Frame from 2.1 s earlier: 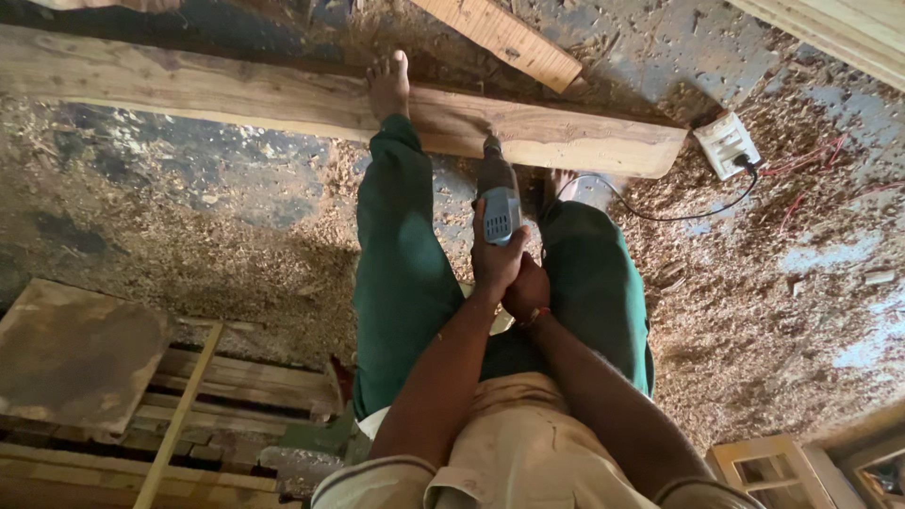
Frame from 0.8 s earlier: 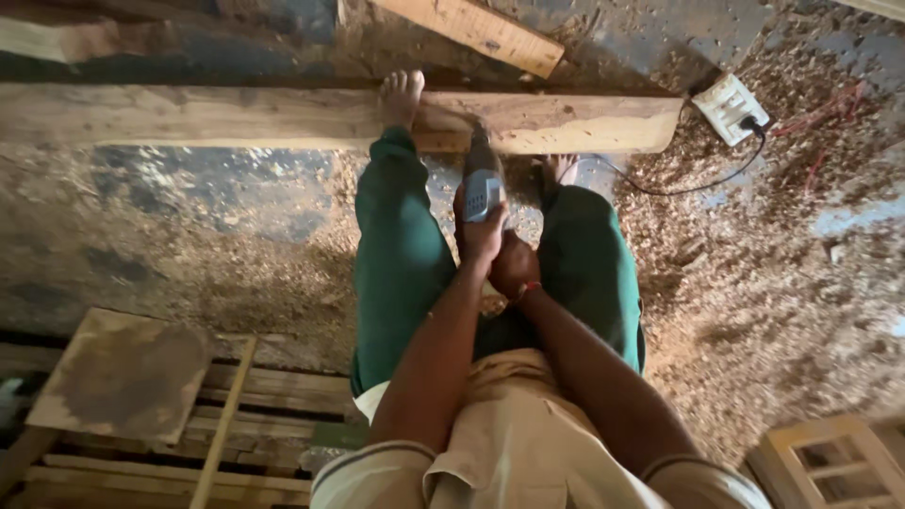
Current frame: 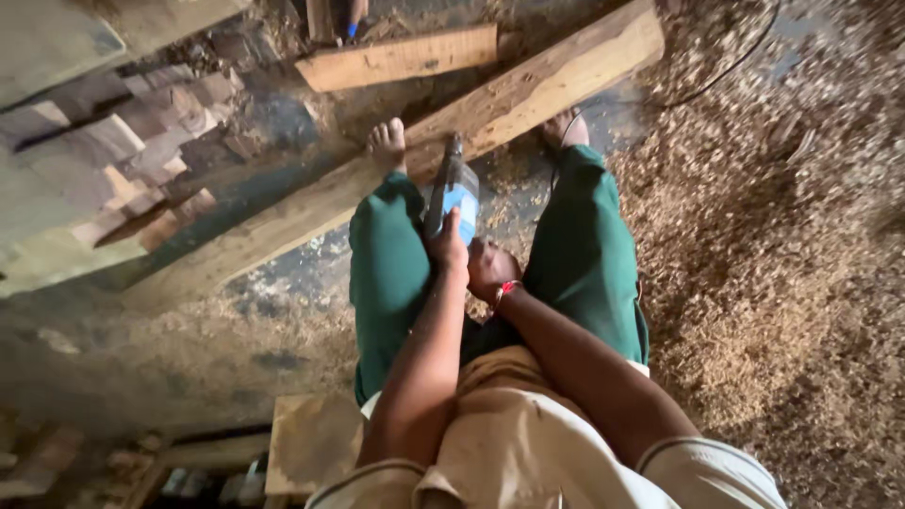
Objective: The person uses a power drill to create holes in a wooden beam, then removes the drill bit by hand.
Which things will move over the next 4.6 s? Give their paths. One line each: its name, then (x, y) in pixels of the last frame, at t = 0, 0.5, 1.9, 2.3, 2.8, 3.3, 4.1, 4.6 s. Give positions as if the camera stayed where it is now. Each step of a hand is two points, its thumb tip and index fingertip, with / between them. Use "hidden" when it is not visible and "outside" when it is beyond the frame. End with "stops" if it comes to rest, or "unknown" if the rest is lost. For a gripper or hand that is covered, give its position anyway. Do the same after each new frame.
left hand: (454, 205)/(437, 206) (453, 204)/(417, 215) (454, 205)/(431, 212) (459, 207)/(430, 202) (465, 211)/(447, 206) (487, 205)/(448, 191) (472, 205)/(431, 202) (472, 205)/(434, 197)

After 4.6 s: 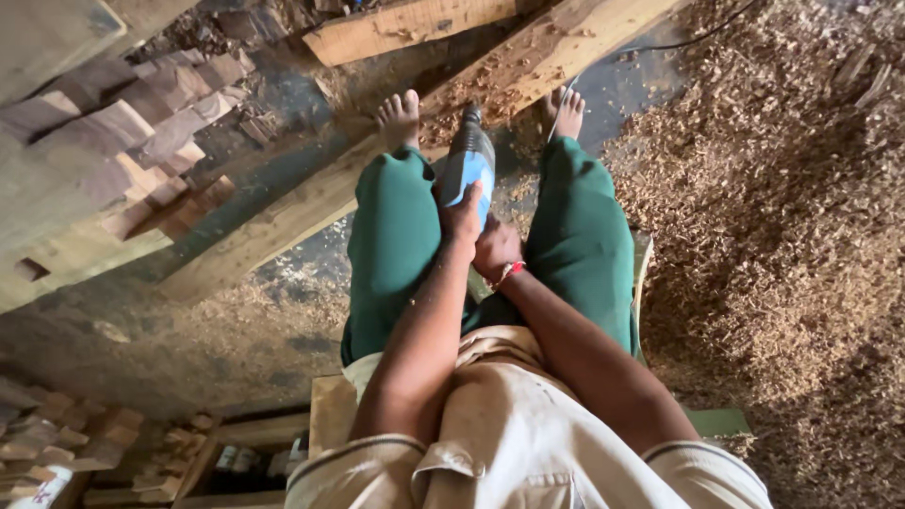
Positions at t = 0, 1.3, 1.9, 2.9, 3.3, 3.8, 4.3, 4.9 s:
right hand: (469, 231)/(481, 224) (456, 244)/(468, 226) (454, 247)/(468, 235) stops

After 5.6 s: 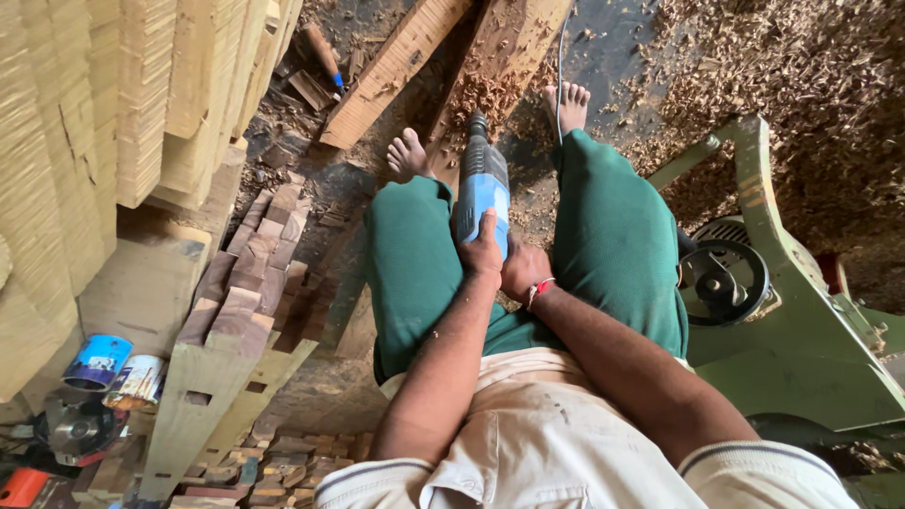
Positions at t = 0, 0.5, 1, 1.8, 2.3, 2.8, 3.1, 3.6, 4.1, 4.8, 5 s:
blue and black power drill: (482, 180) (487, 174) (473, 217) (647, 217) (777, 154) (416, 302) (403, 350) outside outside (407, 455) (372, 493)
left hand: (492, 211)/(461, 201) (486, 196)/(474, 199) (478, 203)/(453, 193) (414, 174)/(401, 157) (266, 108)/(275, 90) outside/(116, 108) outside/(90, 309) unknown
right hand: (494, 255)/(505, 244) (496, 250)/(501, 222) (477, 265)/(492, 254) (628, 201)/(613, 210) (746, 142)/(733, 144) (645, 436)/(673, 360) (672, 358)/(577, 125) (484, 482)/(416, 227) outside/(374, 267) outside/(363, 324) outside/(325, 356)

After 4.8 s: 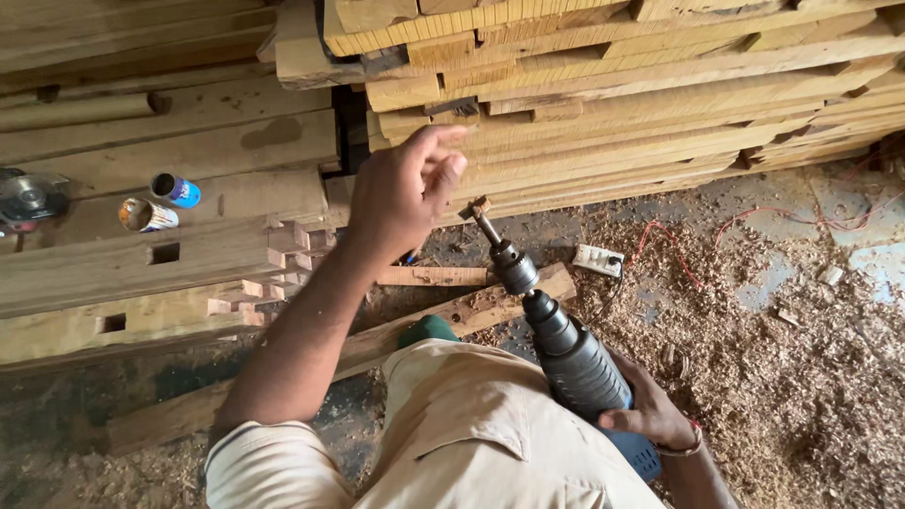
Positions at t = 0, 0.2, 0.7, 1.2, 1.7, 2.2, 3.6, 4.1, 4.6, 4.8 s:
blue and black power drill: (590, 382) (586, 380) (579, 373) (576, 376) (576, 379) (585, 400) (510, 393) (513, 388) (542, 381) (529, 379)
left hand: (461, 159)/(463, 142) (480, 207)/(477, 199) (458, 196)/(470, 209) (453, 191)/(434, 201) (455, 231)/(448, 219) (466, 243)/(480, 240) (523, 433)/(494, 401) (529, 426)/(511, 386) (549, 409)/(527, 377) (530, 403)/(514, 373)
right hand: (604, 423)/(593, 344) (602, 422)/(589, 342) (593, 418)/(583, 336) (592, 420)/(582, 340) (590, 423)/(582, 350) (606, 443)/(586, 369) (502, 394)/(511, 409) (505, 393)/(514, 407) (557, 396)/(541, 394) (519, 424)/(531, 413)

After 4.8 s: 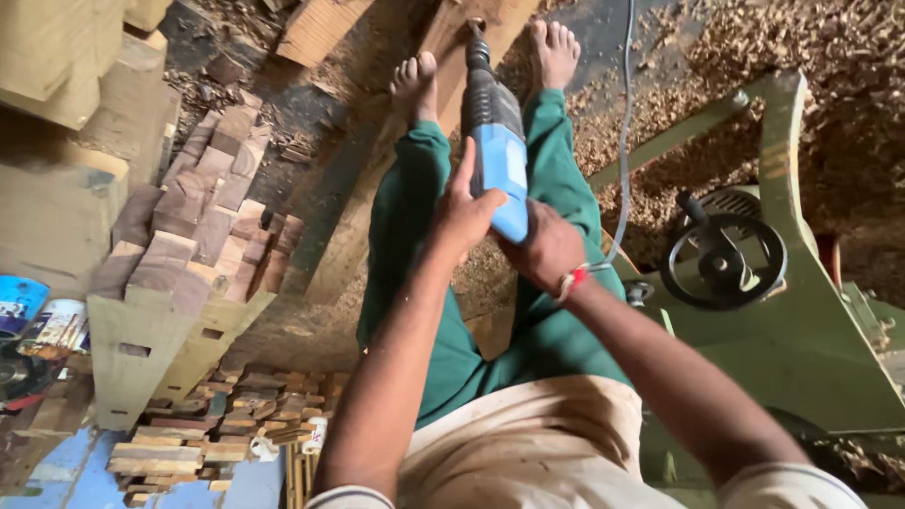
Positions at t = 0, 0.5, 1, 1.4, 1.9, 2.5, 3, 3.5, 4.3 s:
blue and black power drill: (495, 141) (484, 128) (478, 132) (470, 141) (462, 148) (466, 157) stops
left hand: (502, 201)/(466, 142) (516, 179)/(451, 145) (496, 178)/(454, 177) (484, 191)/(446, 174) (462, 190)/(439, 182) (478, 194)/(438, 177) stops
right hand: (492, 247)/(518, 204) (474, 226)/(498, 206) (473, 235)/(489, 216) (477, 244)/(491, 227) (471, 243)/(482, 229) (478, 245)/(490, 230) stops

